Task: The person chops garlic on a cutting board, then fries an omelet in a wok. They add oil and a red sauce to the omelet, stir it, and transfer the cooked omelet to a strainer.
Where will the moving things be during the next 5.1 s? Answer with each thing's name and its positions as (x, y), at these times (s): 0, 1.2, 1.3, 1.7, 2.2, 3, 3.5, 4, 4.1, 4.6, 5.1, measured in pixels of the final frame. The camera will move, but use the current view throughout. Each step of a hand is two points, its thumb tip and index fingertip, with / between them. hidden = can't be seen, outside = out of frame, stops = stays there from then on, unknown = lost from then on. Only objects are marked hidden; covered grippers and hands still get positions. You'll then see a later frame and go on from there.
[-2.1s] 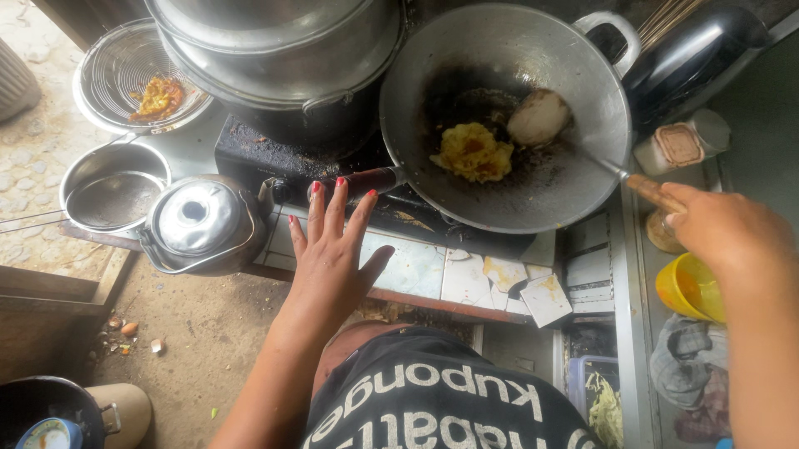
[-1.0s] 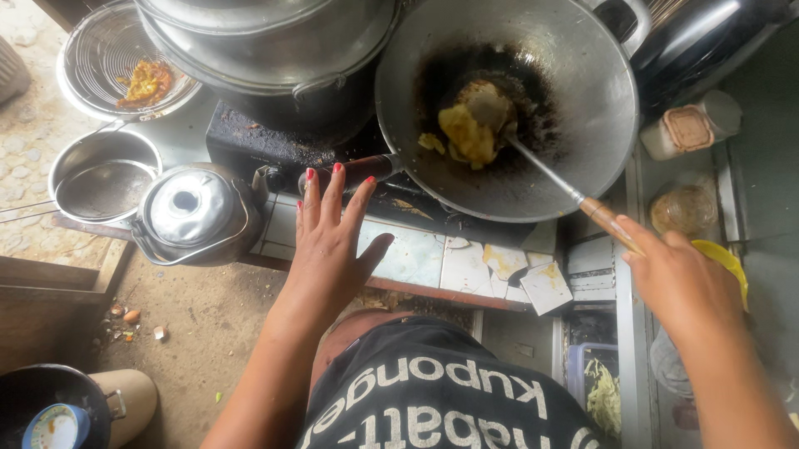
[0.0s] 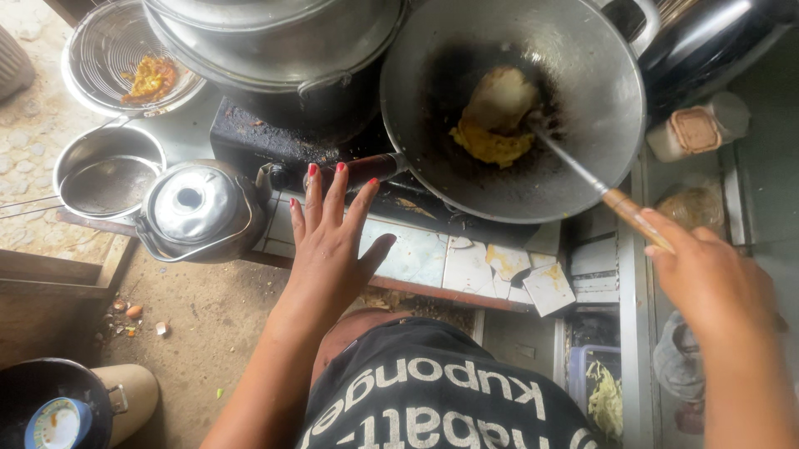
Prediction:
metal spatula with wooden handle: (581, 171) (592, 167) (594, 145) (545, 171) (547, 196) stops
left hand: (389, 238)/(370, 179) (379, 242)/(366, 186) (377, 243)/(363, 188) (370, 249)/(360, 194) (371, 283)/(370, 225) (371, 438)/(376, 372) outside outside outside outside outside
right hand: (654, 252)/(654, 212) (666, 233)/(659, 197) (656, 230)/(650, 193) (586, 248)/(576, 210) (505, 271)/(506, 263) (462, 448)/outside outside outside outside outside outside

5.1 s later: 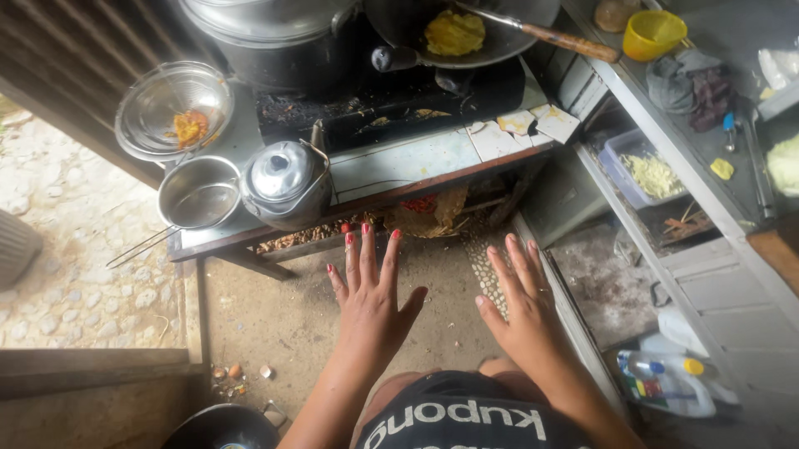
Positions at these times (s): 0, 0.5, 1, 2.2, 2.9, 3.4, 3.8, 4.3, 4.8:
metal spatula with wooden handle: (524, 27) (524, 27) (517, 41) (537, 27) (557, 12) outside outside (524, 51) (545, 12)
yellow fried omelet: (454, 34) (454, 34) (454, 34) (454, 34) (441, 7) outside outside outside outside
left hand: (427, 291)/(395, 231) (471, 206)/(453, 146) (509, 97)/(489, 38) (413, 68)/(384, 29) (420, 64)/(394, 25) (419, 69)/(393, 30) stops
right hand: (478, 299)/(490, 249) (522, 179)/(530, 142) (573, 73)/(570, 32) (590, 9)/(576, 3) outside outside outside (587, 33)/(579, 30) (614, 27)/(608, 8)

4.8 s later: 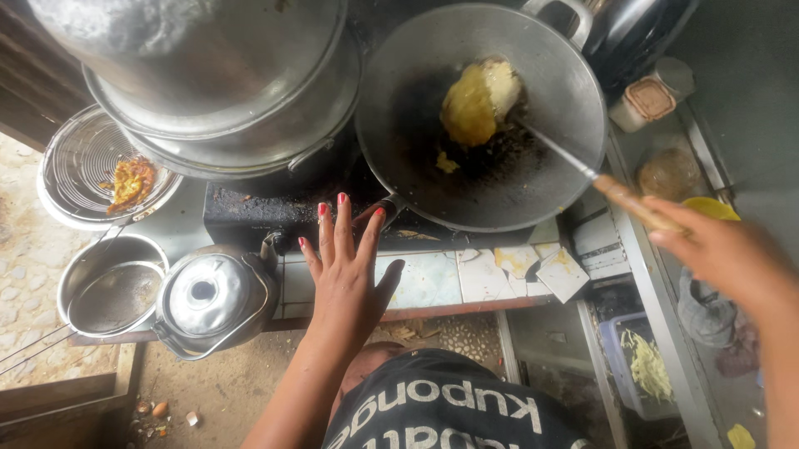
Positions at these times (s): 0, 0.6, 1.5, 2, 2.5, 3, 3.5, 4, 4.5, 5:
metal spatula with wooden handle: (581, 167) (570, 175) (548, 197) (545, 190) (601, 145) (579, 144) (531, 202) (560, 179) (546, 214) (547, 194)
yellow fried omelet: (469, 106) (445, 140) (445, 140) (445, 140) (445, 140) (445, 140) (413, 141) (460, 118) (454, 139) (454, 139)
left hand: (398, 266)/(378, 211) (401, 267)/(380, 213) (400, 270)/(382, 214) (401, 268)/(385, 211) (399, 271)/(383, 216) (400, 271)/(382, 219) (399, 273)/(383, 223) (399, 269)/(383, 222) (372, 262)/(382, 225) (384, 264)/(383, 224)
right hand: (657, 244)/(657, 210) (658, 266)/(654, 221) (609, 230)/(601, 212) (606, 223)/(595, 204) (671, 203)/(674, 172) (640, 198)/(641, 168) (597, 238)/(588, 224) (625, 253)/(624, 218) (601, 258)/(592, 237) (601, 230)/(588, 210)

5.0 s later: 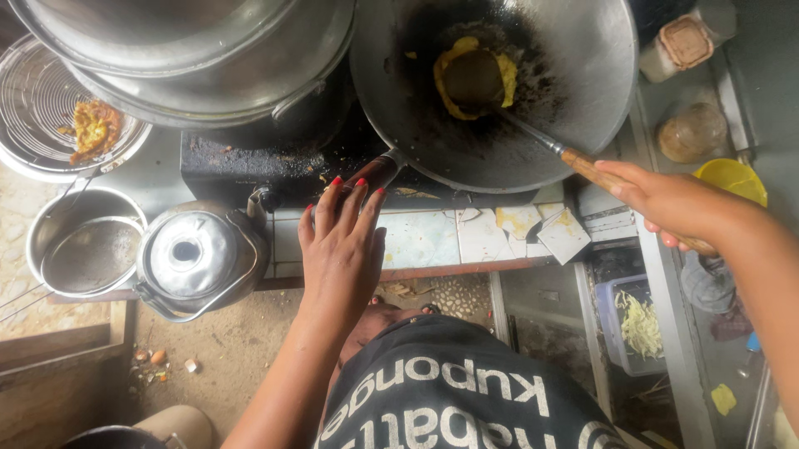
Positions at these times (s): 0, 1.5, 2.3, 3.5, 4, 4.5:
metal spatula with wooden handle: (558, 148) (617, 109) (548, 148) (533, 184) (515, 165) (534, 179)
yellow fried omelet: (474, 77) (474, 77) (394, 84) (405, 120) (394, 109) (398, 83)
left hand: (377, 234)/(375, 189) (391, 241)/(379, 196) (395, 238)/(385, 194) (364, 230)/(377, 192) stops
right hand: (617, 190)/(603, 166) (677, 148)/(670, 116) (614, 182)/(602, 162) (607, 209)/(591, 192) (581, 192)/(570, 175) (602, 206)/(589, 187)

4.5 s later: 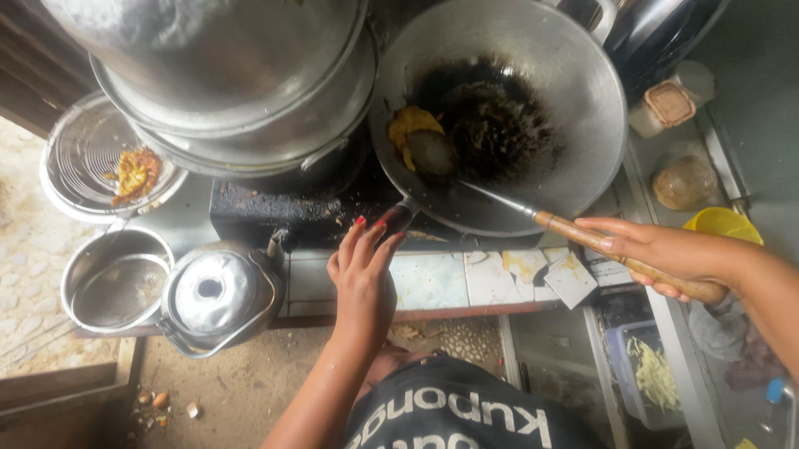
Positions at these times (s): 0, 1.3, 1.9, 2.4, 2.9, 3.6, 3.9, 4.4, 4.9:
metal spatula with wooden handle: (534, 215) (523, 216) (636, 184) (224, 253) (134, 214) (162, 222) (193, 227) stops
yellow fried omelet: (413, 135) (396, 141) (441, 98) (18, 216) (122, 191) stops
yellow plastic cup: (723, 228) (723, 228) (723, 228) (723, 228) (723, 228) (723, 228) (723, 228) (723, 228) (723, 253)
left hand: (379, 263)/(397, 235) (402, 261)/(397, 233) (309, 297)/(261, 268) outside outside (124, 360)/(78, 318) (274, 342)/(265, 287) (614, 343)/(645, 296) (626, 260)/(638, 210)
right hand: (598, 242)/(586, 225) (591, 254)/(576, 229) (729, 284)/(705, 241) (360, 281)/(333, 252) (180, 228)/(153, 206) (214, 253)/(213, 233) (336, 335)/(344, 301) (664, 304)/(674, 299) (748, 260)/(746, 257)

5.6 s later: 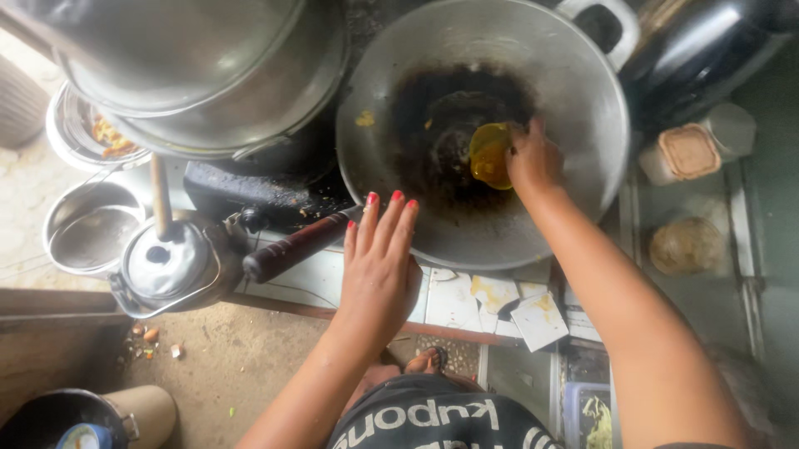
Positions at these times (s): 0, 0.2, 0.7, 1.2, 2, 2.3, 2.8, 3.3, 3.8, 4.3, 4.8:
yellow plastic cup: (496, 155) (488, 135) (504, 75) (497, 101) (511, 80) (508, 78) (539, 207) (698, 362) (687, 354) (687, 354) hidden
small metal spoon: (649, 267) (622, 227) (545, 111) (539, 152) (502, 135) (495, 158) (578, 228) (717, 412) (702, 388) hidden hidden
left hand: (404, 259)/(411, 202) (399, 256)/(402, 199) (424, 202)/(412, 141) (466, 115)/(480, 45) (465, 99)/(491, 32) (455, 103)/(471, 48) (518, 188)/(498, 160) (648, 349)/(627, 301) (574, 355)/(584, 320) outside/(492, 432) outside
right hand: (515, 150)/(510, 129) (494, 142)/(483, 121) (535, 79)/(517, 61) (513, 127)/(535, 127) (506, 157)/(503, 142) (494, 180)/(491, 167) (560, 220)/(585, 196) (688, 387)/(722, 381) (699, 420)/(731, 427) outside outside

